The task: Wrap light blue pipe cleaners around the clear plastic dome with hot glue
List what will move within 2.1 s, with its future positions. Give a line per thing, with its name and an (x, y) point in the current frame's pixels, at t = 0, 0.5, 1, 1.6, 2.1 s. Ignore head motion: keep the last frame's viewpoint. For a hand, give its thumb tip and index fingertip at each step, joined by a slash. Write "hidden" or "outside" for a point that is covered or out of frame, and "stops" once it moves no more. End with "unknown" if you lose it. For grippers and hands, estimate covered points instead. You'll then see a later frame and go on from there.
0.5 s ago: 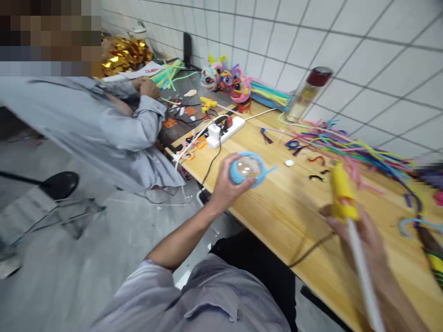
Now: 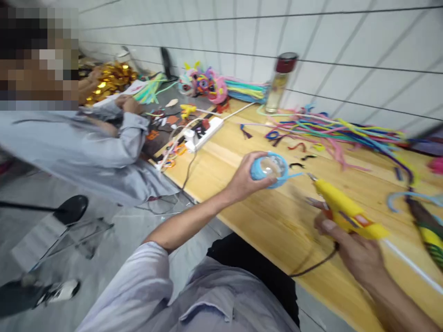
clear plastic dome wrapped in light blue pipe cleaner: (269, 171) (280, 175) stops
yellow hot glue gun: (319, 199) (332, 217) (326, 216) (323, 215) (322, 214)
left hand: (278, 182)/(268, 156) (280, 188)/(278, 161) stops

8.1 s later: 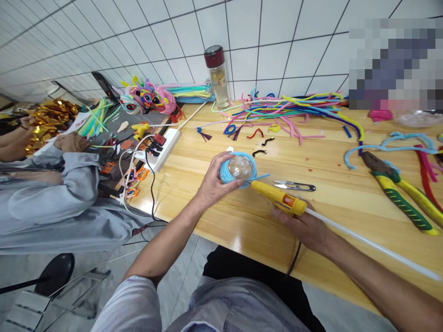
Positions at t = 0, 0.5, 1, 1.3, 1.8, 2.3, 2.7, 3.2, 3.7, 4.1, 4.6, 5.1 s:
clear plastic dome wrapped in light blue pipe cleaner: (238, 170) (204, 156) (129, 184) (205, 150) (305, 138) (297, 150) (299, 151) (297, 151) (296, 154) (300, 158) (300, 162) (296, 157)
yellow hot glue gun: (280, 197) (276, 180) (214, 174) (185, 172) stops
left hand: (243, 183)/(234, 156) (207, 161)/(199, 143) (113, 207)/(129, 161) (207, 159)/(196, 132) (313, 147)/(289, 121) (304, 163)/(287, 134) (305, 166)/(289, 136) (304, 164)/(287, 136) (304, 164)/(286, 138) (305, 164)/(289, 143) (298, 162)/(290, 142) (297, 160)/(284, 141)
right hand: (270, 207)/(278, 218) (271, 201)/(273, 193) (174, 185)/(173, 171) (233, 177)/(237, 164) (333, 155)/(332, 137) (312, 161)/(319, 147) (311, 161)/(319, 150) (312, 159)/(317, 151) (314, 160)/(317, 153) (313, 163)/(319, 151) (310, 163)/(314, 150) (316, 157)/(316, 148)

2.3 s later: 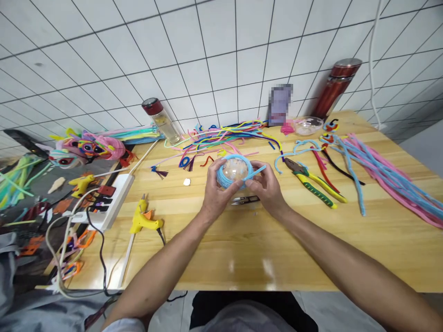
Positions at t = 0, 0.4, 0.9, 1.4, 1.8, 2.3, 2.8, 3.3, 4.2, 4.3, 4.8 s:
clear plastic dome wrapped in light blue pipe cleaner: (235, 172) (236, 173) (235, 173) (236, 175) (240, 178) stops

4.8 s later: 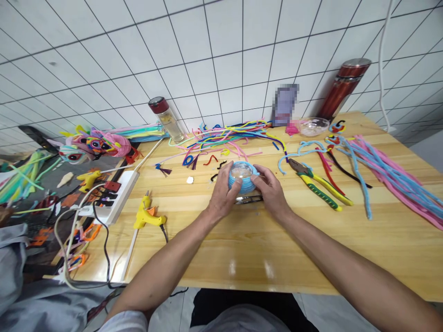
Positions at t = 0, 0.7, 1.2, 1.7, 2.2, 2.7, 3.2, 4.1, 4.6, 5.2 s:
left hand: (239, 179)/(233, 162) (237, 181)/(235, 163) (242, 184)/(235, 163) (240, 181)/(231, 162) (240, 181)/(233, 163) (239, 178)/(232, 163) (241, 181)/(235, 163) (246, 186)/(232, 161) (245, 185)/(234, 163) (233, 173)/(236, 165)

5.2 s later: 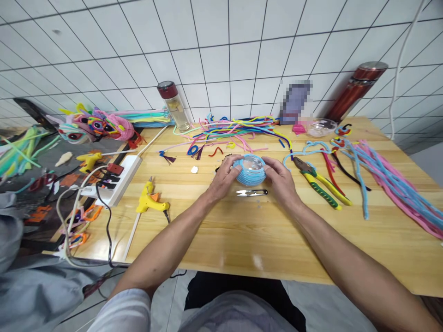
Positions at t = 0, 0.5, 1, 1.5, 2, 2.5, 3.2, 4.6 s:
clear plastic dome wrapped in light blue pipe cleaner: (249, 170) (249, 171) (249, 172) (249, 171) (249, 172) (251, 170) (228, 185) (75, 261)
left hand: (241, 166)/(243, 158) (246, 168)/(243, 161) (247, 171)/(245, 155) (244, 169)/(245, 158) (244, 169)/(245, 158) (247, 168)/(246, 153) (224, 203)/(214, 160) (103, 272)/(36, 276)

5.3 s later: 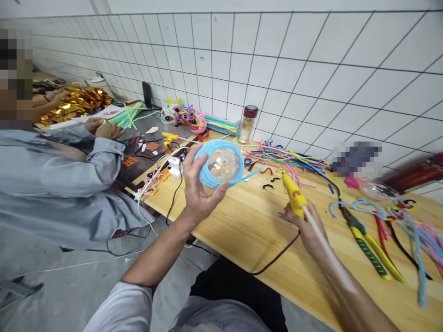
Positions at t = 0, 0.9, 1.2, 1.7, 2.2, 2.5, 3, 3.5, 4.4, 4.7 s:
clear plastic dome wrapped in light blue pipe cleaner: (220, 164) (259, 181) (259, 182) (260, 182) (261, 183) (261, 183) (261, 183) (260, 183) (212, 150) (225, 161)
yellow hot glue gun: hidden (296, 216) (294, 218) (293, 219) (295, 219) (295, 219) (294, 220) (294, 220) (257, 190) (222, 189)
left hand: (227, 186)/(205, 155) (258, 198)/(256, 174) (258, 198)/(256, 173) (258, 197)/(254, 172) (258, 197)/(254, 172) (259, 198)/(255, 172) (259, 197)/(255, 171) (258, 197)/(254, 172) (213, 166)/(193, 141) (225, 176)/(204, 148)

